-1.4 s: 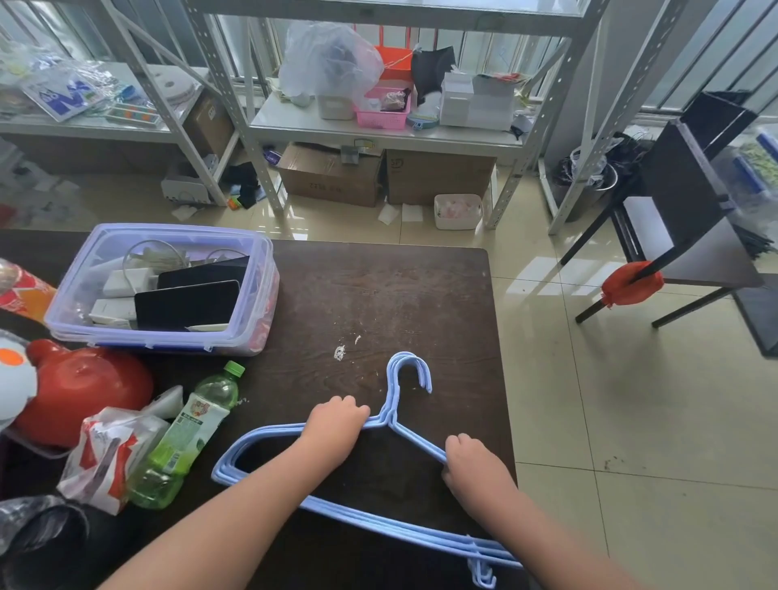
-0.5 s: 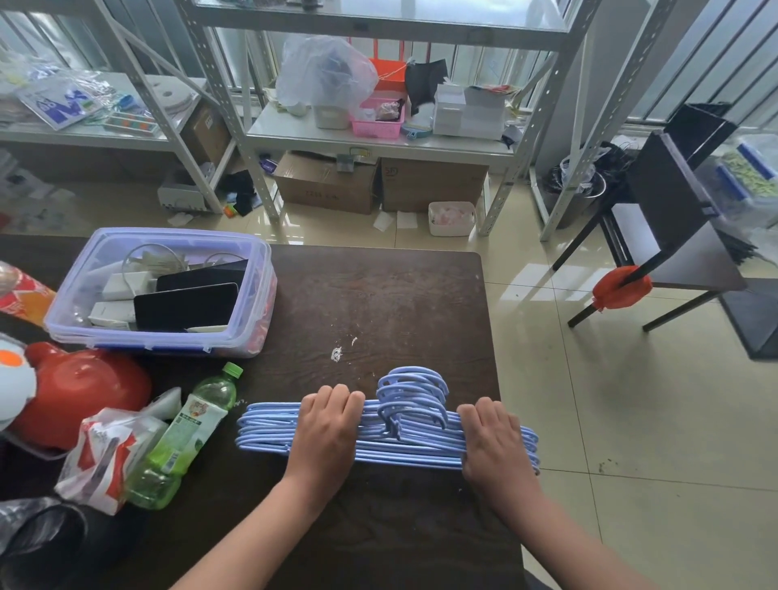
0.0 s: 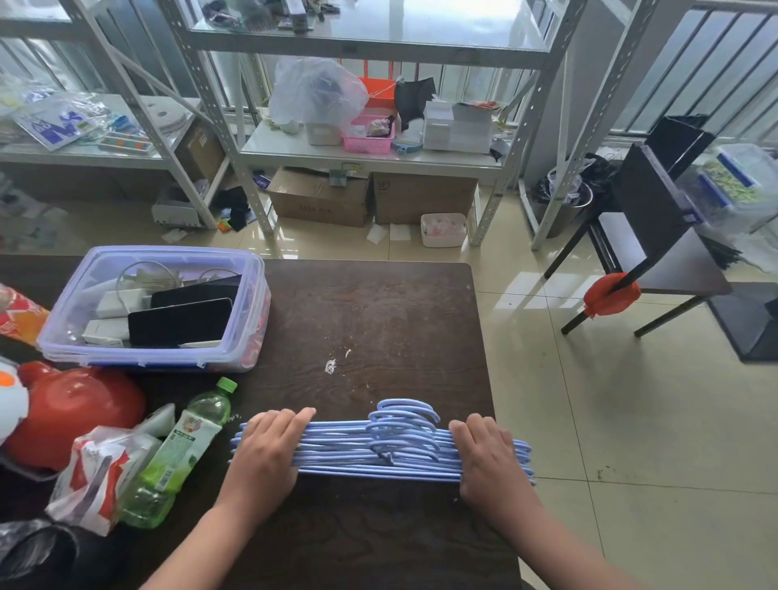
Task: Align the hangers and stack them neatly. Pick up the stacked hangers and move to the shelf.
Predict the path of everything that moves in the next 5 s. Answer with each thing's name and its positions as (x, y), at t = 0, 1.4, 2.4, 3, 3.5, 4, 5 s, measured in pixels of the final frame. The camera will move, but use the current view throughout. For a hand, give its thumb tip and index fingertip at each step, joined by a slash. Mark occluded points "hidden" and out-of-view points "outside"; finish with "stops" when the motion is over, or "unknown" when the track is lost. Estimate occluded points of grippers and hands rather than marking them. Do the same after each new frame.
stack of light blue plastic hangers: (387, 445) (389, 407) (386, 406) (391, 404) (390, 402) stops
left hand: (288, 456)/(310, 416) (287, 428)/(305, 429) (368, 405)/(372, 410) (372, 403)/(378, 406) (380, 396)/(380, 390) (392, 409)/(392, 387) (387, 356)/(388, 363)
right hand: (469, 485)/(454, 446) (494, 456)/(481, 446) (405, 400)/(400, 396) (402, 400)/(399, 394) (388, 409)/(400, 395) (391, 394)/(396, 381) (384, 358)/(384, 366)

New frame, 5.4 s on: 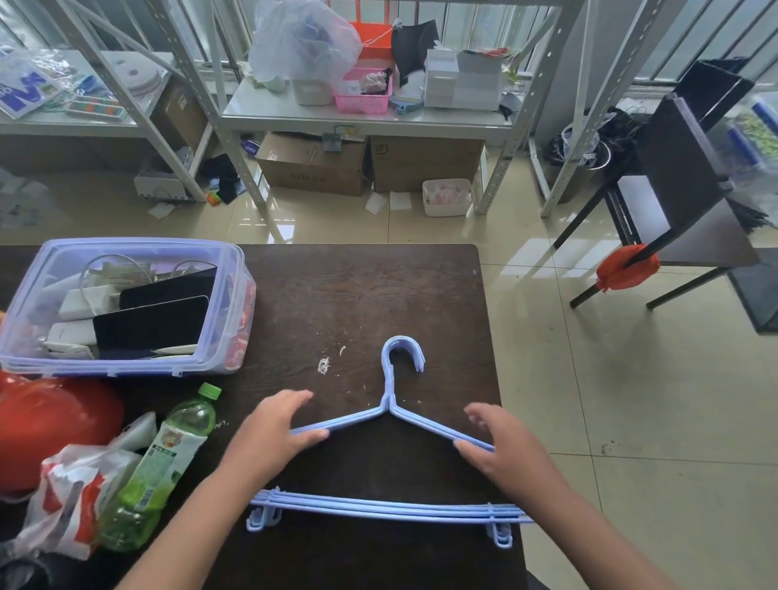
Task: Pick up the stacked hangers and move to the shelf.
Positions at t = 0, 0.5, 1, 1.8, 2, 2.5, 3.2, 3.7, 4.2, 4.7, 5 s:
left hand: (325, 434)/(310, 394) (249, 462)/(233, 467) (240, 466)/(237, 460) (236, 472)/(230, 462) (234, 470)/(233, 464) (252, 466)/(233, 467) (259, 454)/(232, 479) (252, 451)/(230, 478) (254, 455)/(234, 476) (255, 451)/(257, 424) (256, 450)/(255, 431)
right hand: (458, 442)/(464, 410) (530, 485)/(533, 500) (537, 478)/(535, 484) (536, 490)/(534, 496) (540, 490)/(537, 494) (532, 489)/(536, 507) (530, 461)/(546, 500) (533, 459)/(532, 475) (530, 461)/(539, 491) (534, 458)/(537, 482) (533, 453)/(534, 472)

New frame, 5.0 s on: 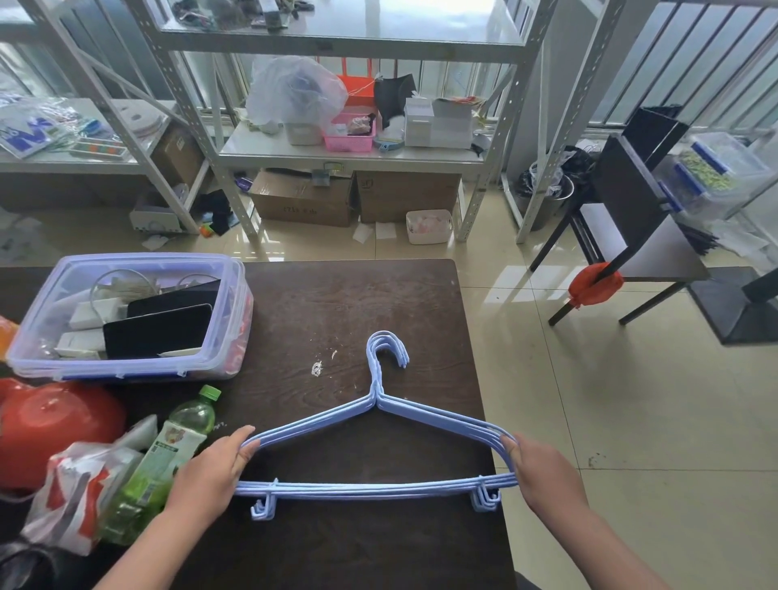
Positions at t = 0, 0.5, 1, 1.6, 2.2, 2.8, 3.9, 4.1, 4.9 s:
left hand: (254, 442)/(253, 427) (257, 442)/(261, 438) (259, 439)/(261, 431) (258, 433)/(262, 432) (258, 433)/(258, 424) (262, 441)/(262, 429) (239, 471)/(238, 468) (238, 468)/(238, 468) (252, 464)/(245, 463)
right hand: (509, 433)/(512, 452) (509, 440)/(508, 457) (509, 438)/(502, 439) (510, 442)/(499, 445) (510, 442)/(496, 440) (504, 454)/(501, 461) (493, 455)/(489, 455) (493, 470)/(490, 467) (504, 467)/(496, 473)

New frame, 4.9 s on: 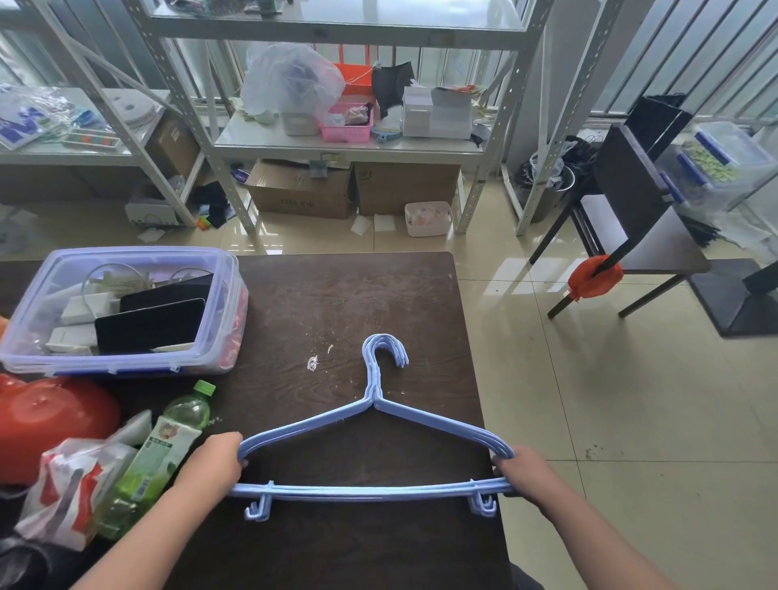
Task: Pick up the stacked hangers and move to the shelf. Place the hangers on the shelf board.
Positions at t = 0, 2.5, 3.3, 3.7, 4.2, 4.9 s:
stack of light blue plastic hangers: (373, 401) (601, 233) (532, 72) (501, 12) outside outside
left hand: (247, 459)/(240, 458) (468, 306)/(484, 313) (432, 123)/(438, 125) (411, 63)/(421, 64) (354, 15)/(361, 16) outside
right hand: (500, 461)/(492, 468) (734, 280)/(724, 282) (633, 109)/(634, 107) (589, 44)/(590, 45) outside/(514, 3) outside/(467, 0)

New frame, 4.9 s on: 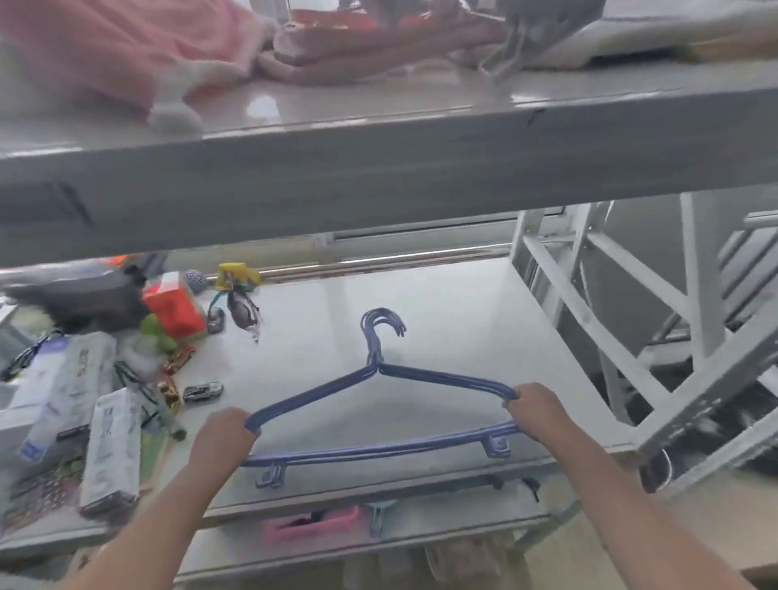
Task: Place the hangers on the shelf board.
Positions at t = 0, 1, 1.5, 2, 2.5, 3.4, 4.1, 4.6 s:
left hand: (254, 428)/(250, 440) (323, 394)/(323, 402) (372, 374)/(357, 385) (369, 379)/(363, 384) (364, 382)/(359, 385) (370, 375)/(369, 382) (343, 389)/(340, 370) (244, 432)/(254, 428)
right hand: (510, 400)/(509, 412) (446, 382)/(448, 392) (417, 378)/(420, 382) (398, 376)/(399, 378) (397, 369)/(395, 368) (388, 374)/(388, 364) (430, 381)/(435, 363) (517, 409)/(524, 415)

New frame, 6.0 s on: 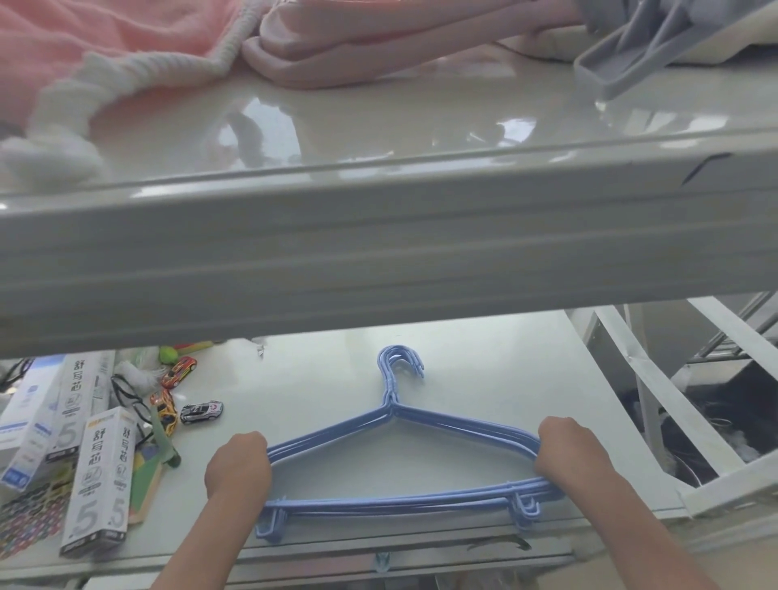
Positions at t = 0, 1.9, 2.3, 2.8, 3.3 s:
left hand: (239, 466)/(253, 460) (244, 495)/(233, 502) (284, 526)/(293, 483) (281, 491)/(296, 492) (241, 538)/(286, 502)
right hand: (553, 451)/(550, 454) (537, 468)/(567, 486) (534, 511)/(511, 458) (552, 521)/(537, 504) (555, 518)/(547, 507)

